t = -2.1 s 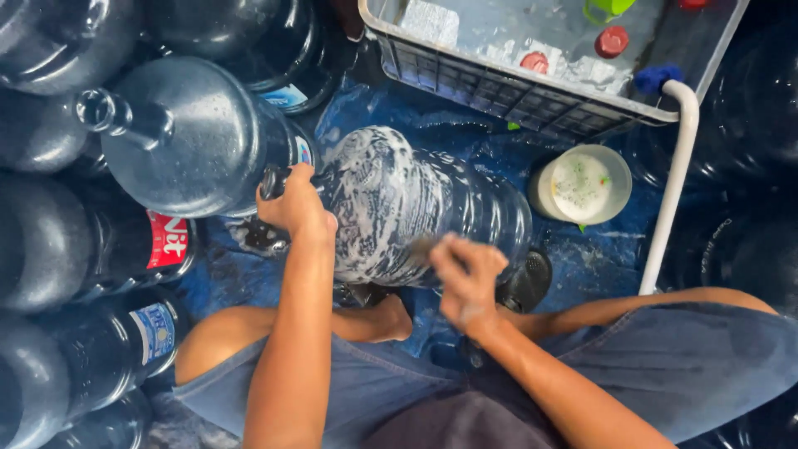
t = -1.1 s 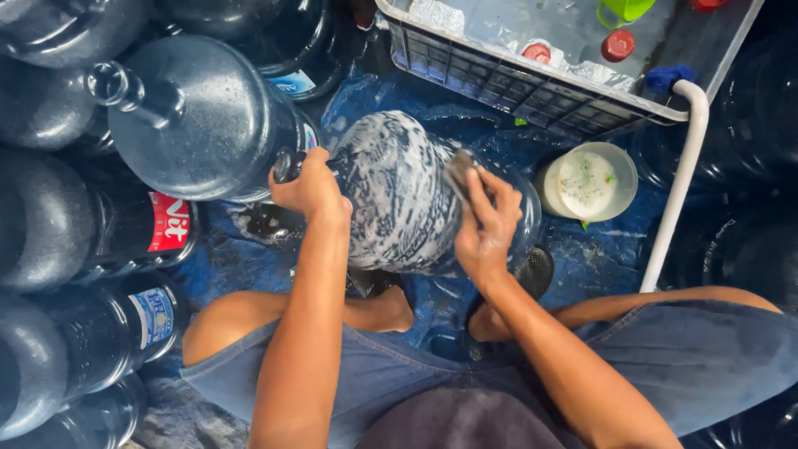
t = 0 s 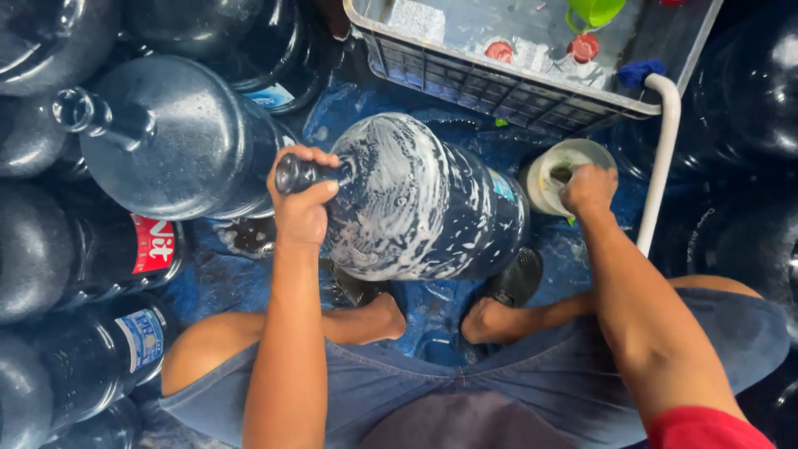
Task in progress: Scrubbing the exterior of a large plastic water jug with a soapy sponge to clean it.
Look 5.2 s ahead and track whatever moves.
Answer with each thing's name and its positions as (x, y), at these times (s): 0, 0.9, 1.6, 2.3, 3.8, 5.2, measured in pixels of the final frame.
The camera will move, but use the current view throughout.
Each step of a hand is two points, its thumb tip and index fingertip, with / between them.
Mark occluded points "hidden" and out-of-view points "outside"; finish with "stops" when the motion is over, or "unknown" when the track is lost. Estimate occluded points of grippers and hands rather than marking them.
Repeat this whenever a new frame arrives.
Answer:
soapy large plastic water jug: (411, 197) (398, 189) (400, 200) (405, 203) (408, 217) (414, 205)
dark scrubbing sponge: (562, 175) (463, 191) (465, 197) (467, 187) (475, 192) (426, 240)
left hand: (346, 191)/(308, 165) (305, 160)/(273, 164) (313, 163)/(278, 165) (325, 163)/(296, 155) (340, 176)/(312, 155) (317, 167)/(285, 161)
right hand: (573, 180)/(575, 179) (448, 217)/(463, 188) (453, 212)/(467, 181) (459, 217)/(471, 187) (474, 213)/(476, 192) (408, 250)/(426, 221)

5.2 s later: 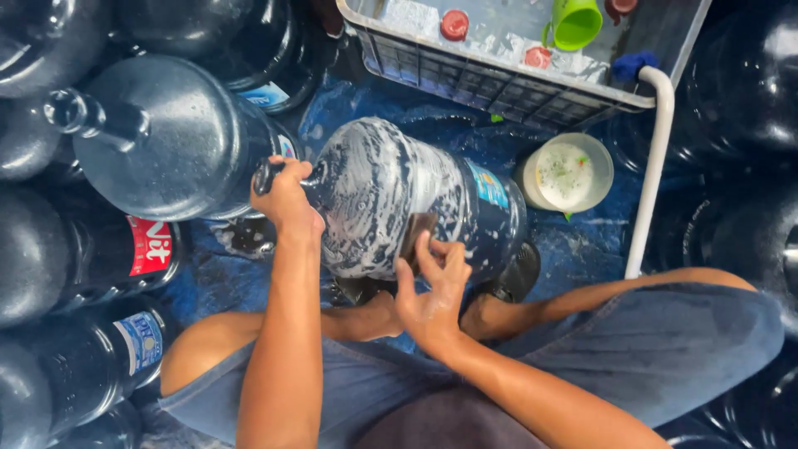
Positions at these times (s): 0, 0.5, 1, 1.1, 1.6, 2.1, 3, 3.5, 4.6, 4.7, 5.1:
soapy large plastic water jug: (407, 202) (396, 202) (411, 211) (406, 195) (405, 200) (401, 199) (403, 212) (403, 206) (406, 220) (403, 223) (407, 214)
dark scrubbing sponge: (418, 237) (464, 172) (454, 151) (456, 135) (470, 167) (449, 168) (462, 166) (472, 191) (456, 175) (452, 169) (445, 214)
left hand: (308, 165)/(276, 161) (318, 168)/(290, 156) (340, 185)/(308, 167) (343, 186)/(307, 166) (334, 171)/(297, 163) (335, 175)/(300, 160) (341, 181)/(308, 157) (330, 175)/(296, 155) (349, 191)/(320, 167) (352, 196)/(322, 169) (336, 185)/(308, 161)
right hand: (401, 247)/(417, 218) (461, 194)/(469, 180) (465, 153)/(474, 156) (462, 156)/(462, 147) (467, 191)/(478, 175) (454, 198)/(458, 173) (467, 185)/(469, 170) (465, 212)/(473, 193) (466, 194)/(463, 178) (460, 188)/(462, 170) (435, 237)/(448, 208)

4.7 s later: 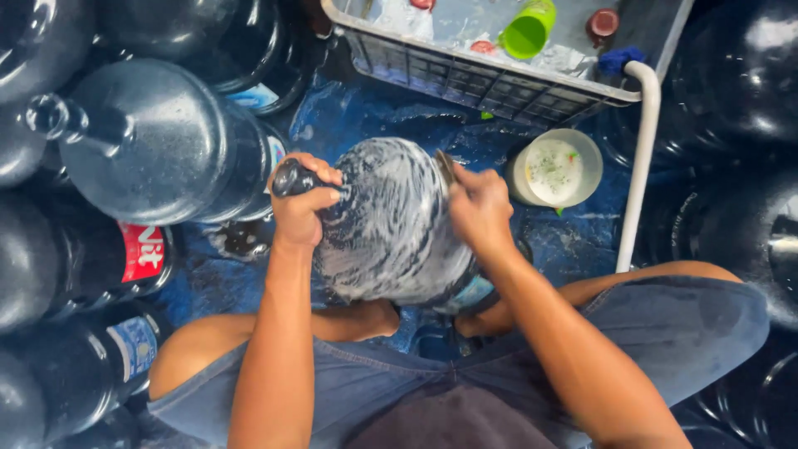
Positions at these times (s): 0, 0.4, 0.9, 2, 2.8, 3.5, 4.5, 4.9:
soapy large plastic water jug: (397, 224) (400, 215) (402, 207) (398, 196) (387, 188) (387, 195) stops
dark scrubbing sponge: (445, 170) (438, 215) (450, 218) (547, 168) (421, 178) (421, 190) (406, 231) (420, 227)
left hand: (345, 198)/(314, 171) (329, 187)/(300, 163) (322, 187)/(291, 163) (325, 198)/(287, 172) (294, 155)/(264, 158) (302, 167)/(268, 163) (305, 169)/(274, 160) (295, 168)/(263, 160)
right hand: (453, 189)/(456, 170) (428, 238)/(441, 209) (446, 243)/(453, 212) (553, 163)/(554, 167) (417, 201)/(423, 191) (417, 218)/(423, 197) (428, 249)/(411, 234) (439, 249)/(419, 231)

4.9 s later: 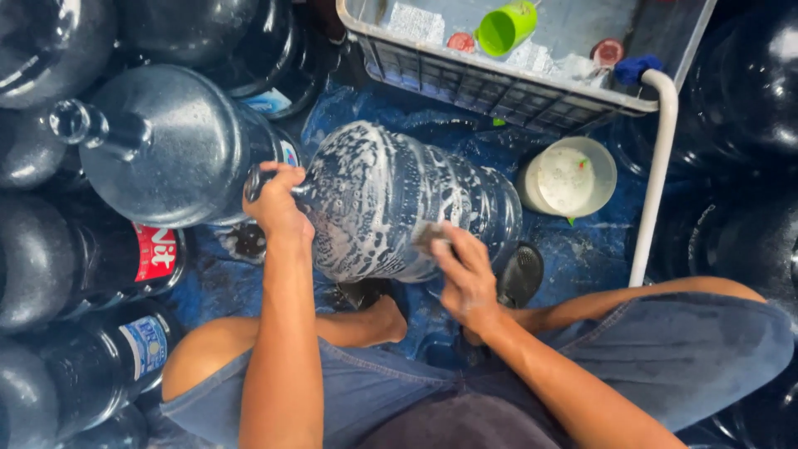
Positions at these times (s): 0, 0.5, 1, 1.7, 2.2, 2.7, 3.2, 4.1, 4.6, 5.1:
soapy large plastic water jug: (399, 205) (401, 203) (401, 213) (399, 215) (398, 216) (393, 218) (388, 235) (385, 230) (386, 233) (396, 210)
dark scrubbing sponge: (430, 236) (464, 220) (465, 199) (456, 205) (480, 198) (440, 195) (463, 202) (420, 236) (454, 218) (438, 169)
left hand: (307, 174)/(276, 166) (300, 174)/(268, 171) (317, 185)/(287, 174) (323, 185)/(294, 167) (313, 185)/(286, 165) (312, 186)/(283, 159) (297, 170)/(266, 173) (294, 174)/(253, 177) (297, 183)/(260, 180) (319, 180)/(290, 174)
right hand: (448, 259)/(429, 240) (461, 250)/(456, 222) (453, 218)/(467, 187) (467, 233)/(466, 197) (485, 225)/(481, 191) (462, 220)/(450, 193) (472, 223)/(455, 195) (441, 262)/(425, 229) (461, 253)/(449, 219) (441, 189)/(451, 157)

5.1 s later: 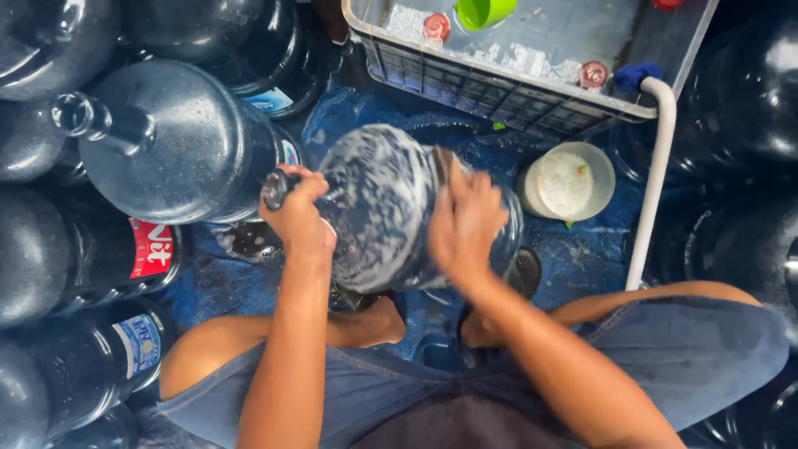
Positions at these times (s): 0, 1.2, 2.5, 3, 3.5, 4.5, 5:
soapy large plastic water jug: (401, 210) (398, 225) (392, 224) (389, 220) (403, 202) stops
dark scrubbing sponge: (444, 170) (457, 187) (469, 196) (445, 218) (441, 203) (445, 210) (454, 204)
left hand: (325, 179)/(296, 172) (313, 174)/(273, 173) (296, 175)/(256, 173) (284, 168)/(243, 190) (311, 183)/(282, 172) (312, 161)/(275, 155) (318, 166)/(282, 162)
right hand: (446, 189)/(457, 158) (464, 195)/(474, 172) (478, 221)/(470, 187) (470, 240)/(453, 211) (464, 229)/(450, 198) (459, 233)/(449, 198) (437, 237)/(444, 195)

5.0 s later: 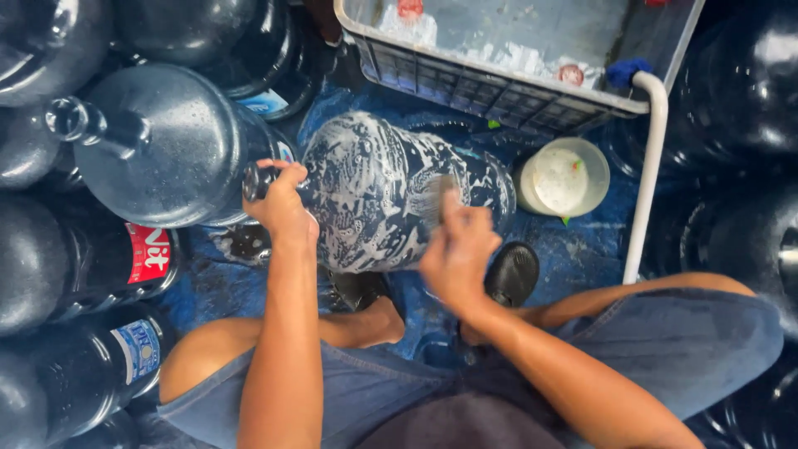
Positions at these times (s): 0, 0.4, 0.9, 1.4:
dark scrubbing sponge: (445, 196) (436, 203) (439, 154) (456, 165)
left hand: (308, 161)/(271, 157) (303, 159)/(271, 159) (313, 165)/(278, 166) (329, 177)/(293, 159)
right hand: (428, 230)/(435, 186) (411, 230)/(426, 193) (438, 174)/(446, 143) (458, 194)/(463, 166)

